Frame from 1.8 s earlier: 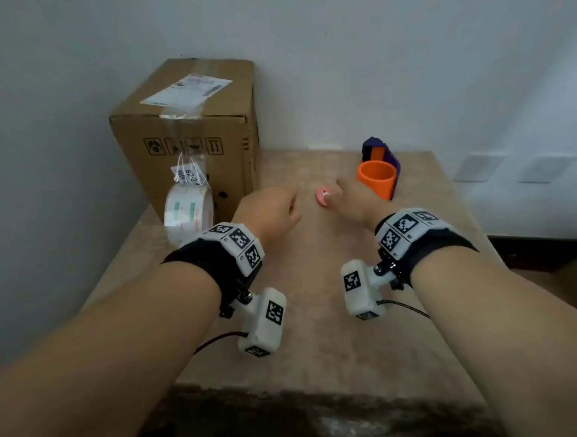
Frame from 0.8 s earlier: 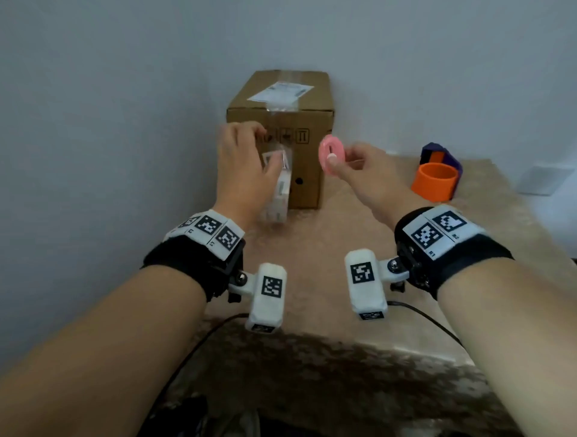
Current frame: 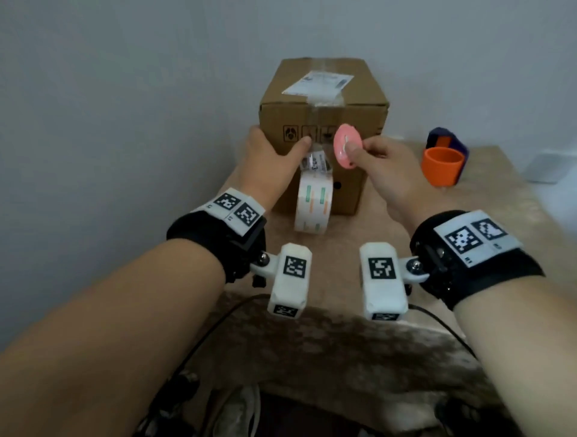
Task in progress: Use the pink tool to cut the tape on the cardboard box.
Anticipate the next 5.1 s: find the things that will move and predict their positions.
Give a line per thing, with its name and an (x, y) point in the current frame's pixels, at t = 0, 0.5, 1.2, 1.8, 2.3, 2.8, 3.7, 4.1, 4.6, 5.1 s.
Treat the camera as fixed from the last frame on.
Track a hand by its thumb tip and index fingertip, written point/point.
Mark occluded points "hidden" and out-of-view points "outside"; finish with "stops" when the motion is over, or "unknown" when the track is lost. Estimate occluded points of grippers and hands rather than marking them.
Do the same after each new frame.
pink oval cutter: (346, 146) (360, 165) (355, 160) (342, 164) (322, 167) (332, 166) (361, 166) (365, 162) (371, 173) hidden
roll of transparent tape: (314, 203) (314, 203) (322, 212) (320, 213) (318, 215) (322, 213) (317, 229) (314, 233) (310, 239) (321, 225)
cardboard box: (323, 135) (323, 135) (323, 135) (323, 135) (323, 135) (323, 135) (323, 135) (323, 135) (320, 139) (303, 138)
small white barcode label: (315, 162) (315, 162) (325, 169) (321, 170) (318, 171) (316, 172) (322, 176) (325, 176) (318, 178) (303, 171)
left hand: (308, 135)/(273, 131) (292, 137)/(266, 137) (317, 170)/(307, 155) (318, 172)/(319, 150) (320, 173)/(323, 150) (319, 177)/(321, 150) (320, 191)/(329, 166) (321, 198)/(329, 183) (314, 199)/(320, 184) (313, 189)/(309, 171)
right hand: (347, 144)/(344, 153) (355, 161)/(360, 167) (353, 161)/(350, 142) (336, 165)/(329, 155) (323, 171)/(312, 164) (330, 171)/(321, 164) (355, 164)/(349, 159) (360, 159)/(354, 152) (359, 169)/(358, 166) (331, 176)/(330, 210)

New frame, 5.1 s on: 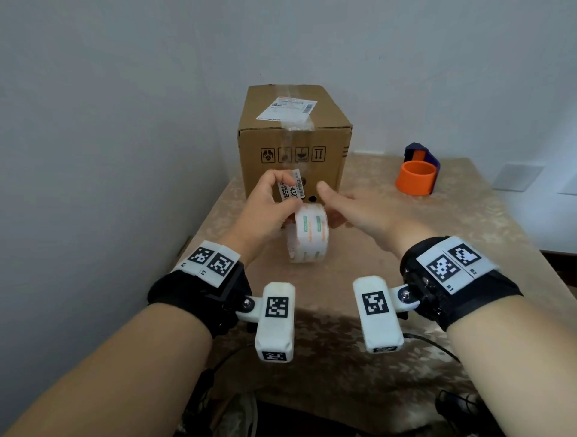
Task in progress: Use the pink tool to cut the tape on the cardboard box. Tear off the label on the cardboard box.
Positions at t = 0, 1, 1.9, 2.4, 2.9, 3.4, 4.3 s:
roll of transparent tape: (307, 232) (368, 201) stops
left hand: (299, 201)/(295, 185) (287, 166)/(284, 170) (289, 166)/(288, 176) (285, 175)/(287, 183) (281, 171)/(283, 182) (280, 158)/(279, 183) (286, 173)/(278, 128)
right hand: (315, 189)/(316, 219) (313, 178)/(310, 130) (311, 153)/(301, 125) (294, 141)/(297, 136) (282, 152)/(302, 133) (286, 152)/(303, 137) (292, 180)/(305, 130)

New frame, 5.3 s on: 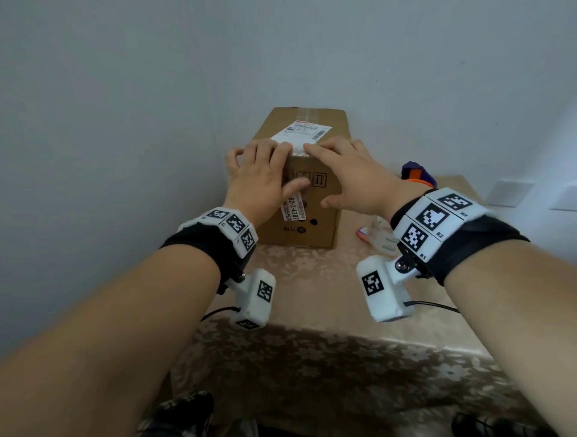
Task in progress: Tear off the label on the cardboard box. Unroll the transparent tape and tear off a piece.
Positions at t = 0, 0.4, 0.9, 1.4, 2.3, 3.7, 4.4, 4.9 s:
roll of transparent tape: (383, 237) (383, 237) (383, 237) (383, 237) (383, 237) (412, 218) (403, 235) (394, 246)
cardboard box: (301, 177) (301, 177) (301, 177) (296, 173) (278, 158) stops
left hand: (307, 183)/(283, 149) (309, 198)/(285, 154) (319, 155)/(312, 153) (282, 157)/(285, 147) (298, 137)/(297, 135) (380, 196)/(377, 208) (378, 201)/(394, 196) (356, 205)/(367, 205)
right hand: (321, 202)/(310, 143) (326, 183)/(315, 148) (324, 180)/(315, 150) (323, 172)/(315, 140) (376, 189)/(378, 147) (399, 177)/(393, 193) (404, 181)/(389, 208) (395, 180)/(391, 208)

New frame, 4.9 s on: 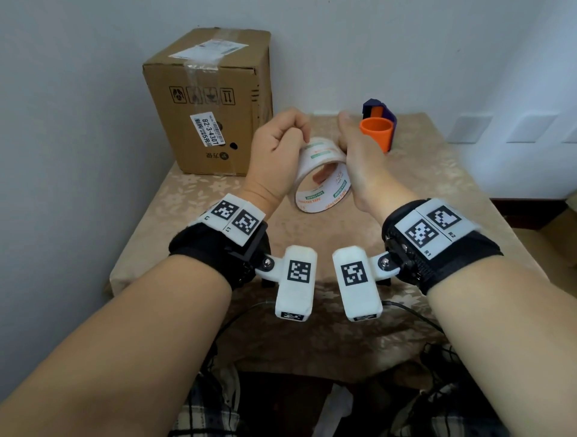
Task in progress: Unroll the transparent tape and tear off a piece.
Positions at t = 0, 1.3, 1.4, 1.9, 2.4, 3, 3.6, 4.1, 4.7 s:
roll of transparent tape: (321, 177) (310, 169) (308, 169) (321, 175) (311, 186) (312, 187) (314, 194) (313, 192) (309, 191)
left hand: (299, 143)/(308, 141) (294, 117)/(296, 157) (289, 120)/(291, 155) (310, 154)/(315, 170) (311, 173)/(316, 186) (315, 173)/(324, 184) (318, 177)/(320, 188) (316, 175)/(320, 185) (314, 173)/(319, 183)
right hand: (342, 113)/(337, 144) (319, 153)/(312, 167) (318, 155)/(313, 168) (323, 138)/(329, 160) (298, 196)/(317, 146) (305, 198)/(313, 153) (307, 201)/(321, 172) (304, 199)/(318, 152) (301, 197)/(318, 153)

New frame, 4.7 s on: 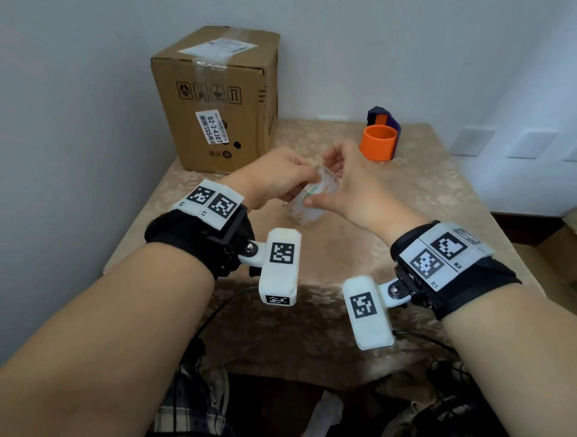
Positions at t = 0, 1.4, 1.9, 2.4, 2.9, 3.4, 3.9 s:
roll of transparent tape: (312, 195) (314, 191) (329, 194) (327, 199) (337, 183) (328, 154) (341, 148)
left hand: (317, 177)/(321, 187) (310, 151)/(300, 166) (324, 137)/(333, 154) (326, 141)/(325, 161) (333, 135)/(347, 142) (298, 141)/(313, 151) (333, 136)/(322, 165)
right hand: (302, 200)/(322, 157) (321, 170)/(334, 178) (366, 119)/(337, 163) (360, 125)/(339, 172) (378, 124)/(355, 157) (350, 122)/(329, 138) (351, 131)/(336, 138)

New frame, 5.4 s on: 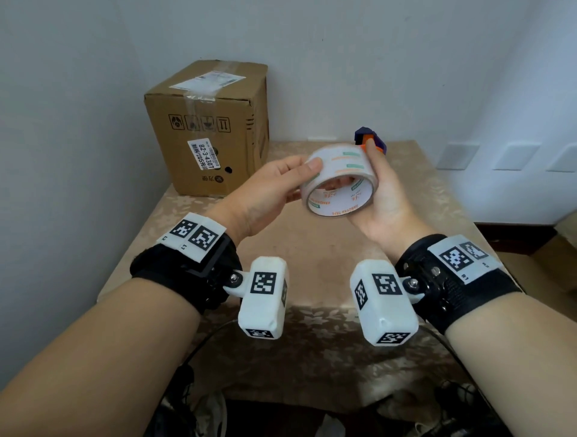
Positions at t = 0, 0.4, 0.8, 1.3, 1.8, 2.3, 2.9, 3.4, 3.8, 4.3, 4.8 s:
roll of transparent tape: (339, 180) (326, 193) (340, 171) (334, 194) (333, 209) (331, 216) (325, 216) (329, 221) (327, 221) (325, 215) (323, 203)
left hand: (320, 162)/(331, 175) (330, 171)/(331, 178) (328, 157)/(337, 129) (338, 166)/(337, 156) (336, 188)/(321, 186) (330, 154)/(335, 179) (313, 148)/(325, 180) (322, 155)/(312, 191) (314, 153)/(329, 188) (310, 147)/(327, 182) (300, 143)/(310, 160)
right hand: (363, 141)/(328, 159) (328, 150)/(321, 171) (362, 137)/(333, 152) (345, 143)/(343, 168) (348, 145)/(322, 175) (340, 151)/(330, 181) (335, 161)/(319, 182) (336, 164)/(330, 189) (334, 165)/(327, 189) (333, 161)/(319, 178) (334, 149)/(331, 172)

